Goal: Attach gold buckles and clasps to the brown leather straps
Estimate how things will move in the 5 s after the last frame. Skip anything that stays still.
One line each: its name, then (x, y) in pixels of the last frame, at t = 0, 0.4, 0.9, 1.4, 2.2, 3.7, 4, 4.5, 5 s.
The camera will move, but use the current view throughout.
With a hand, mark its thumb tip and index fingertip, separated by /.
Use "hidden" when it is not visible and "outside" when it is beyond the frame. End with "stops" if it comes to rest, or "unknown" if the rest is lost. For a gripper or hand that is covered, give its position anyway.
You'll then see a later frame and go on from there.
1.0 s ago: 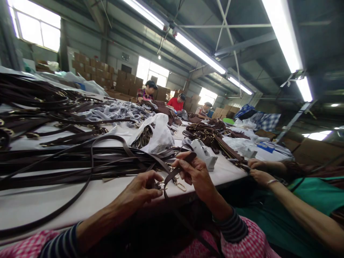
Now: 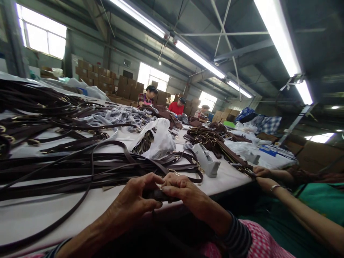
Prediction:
brown leather strap with gold buckle: (159, 194) (156, 198) (149, 207) (150, 196) (154, 196) (131, 237) (128, 240) (131, 231) (127, 257)
left hand: (159, 203)/(166, 187) (156, 213)/(165, 192) (155, 220)/(154, 210) (149, 198)/(146, 198) (149, 192)/(147, 202) outside/(134, 233) (131, 255)/(135, 230) (138, 242)/(135, 232) outside
right hand: (163, 192)/(170, 200) (157, 191)/(158, 204) (159, 193)/(157, 209) (142, 206)/(146, 193) (149, 207)/(154, 196) (138, 238)/(145, 250) (135, 236)/(141, 247) (137, 210)/(135, 217) (135, 230)/(131, 233)

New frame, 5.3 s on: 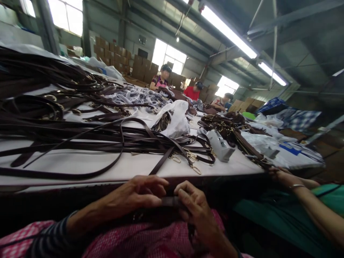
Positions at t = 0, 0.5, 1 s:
brown leather strap with gold buckle: (169, 202) (192, 231) hidden
left hand: (160, 204)/(167, 192) (134, 198)/(140, 197) (139, 168)/(139, 173)
right hand: (180, 190)/(179, 196) (166, 218)/(165, 215) (228, 154)/(224, 164)

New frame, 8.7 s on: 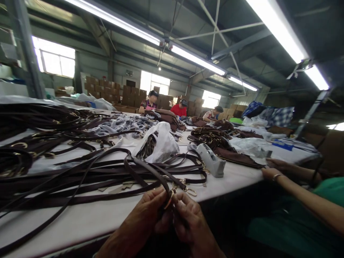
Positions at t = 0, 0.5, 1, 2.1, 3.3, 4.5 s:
brown leather strap with gold buckle: (169, 199) (192, 205) (189, 212) (187, 213) (170, 216) (158, 224)
left hand: (171, 190)/(176, 204) (191, 202)/(193, 214) (190, 209)/(191, 219) (191, 210)/(193, 220) (168, 227)/(165, 212) (163, 233)/(163, 203)
right hand: (176, 197)/(171, 208) (199, 179)/(191, 191) (206, 183)/(191, 192) (202, 188)/(199, 197) (188, 206)/(185, 202) (155, 234)/(159, 215)

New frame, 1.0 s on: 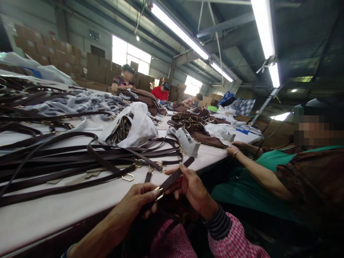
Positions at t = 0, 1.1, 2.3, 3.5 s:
brown leather strap with gold buckle: (162, 191) (161, 192) (141, 199) (127, 208)
left hand: (164, 188)/(164, 196) (165, 189)/(166, 197) (139, 209)/(137, 195) (132, 216)/(134, 187)
right hand: (180, 163)/(166, 172) (176, 168)/(173, 176) (159, 187)/(157, 184) (123, 218)/(130, 199)

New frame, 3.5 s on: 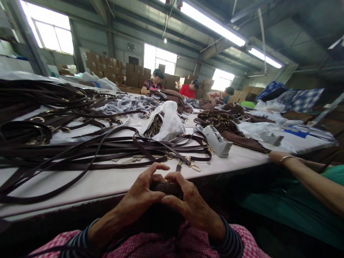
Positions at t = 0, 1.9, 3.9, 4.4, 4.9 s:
long brown leather strap: hidden (149, 155) (160, 172) (165, 166) (170, 162)
short brown strap with gold buckle and clasp: hidden hidden hidden (74, 124) (106, 110)
left hand: (170, 195)/(170, 173) (123, 175)/(119, 183) (160, 159)/(157, 160) (78, 126)/(74, 123) (103, 108)/(106, 112)
right hand: (163, 195)/(167, 182) (152, 157)/(153, 158) unknown

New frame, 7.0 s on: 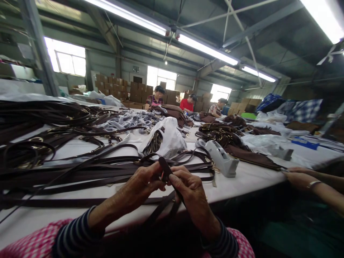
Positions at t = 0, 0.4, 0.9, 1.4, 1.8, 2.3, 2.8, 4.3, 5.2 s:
long brown leather strap: (173, 182) (181, 178) (188, 181) (181, 182) (189, 184) (196, 170) (197, 173) (189, 178) (189, 185)
short brown strap with gold buckle and clasp: (160, 179) (169, 172) (158, 166) (166, 173) (177, 182) (184, 185) (184, 189) (180, 195) (174, 184)
left hand: (166, 184)/(170, 178) (170, 174)/(172, 174) (164, 156)/(168, 163) (172, 164)/(174, 171) (188, 165)/(184, 177) (192, 177)/(187, 185) (194, 182)/(188, 189) (191, 189)/(182, 193) (177, 190)/(176, 181)
right hand: (170, 174)/(165, 182) (178, 165)/(173, 173) (188, 174)/(185, 184) (182, 165)/(175, 173) (183, 157)/(174, 161) (207, 148)/(194, 152) (201, 158)/(197, 163) (187, 179)/(188, 184) (191, 180)/(200, 190)

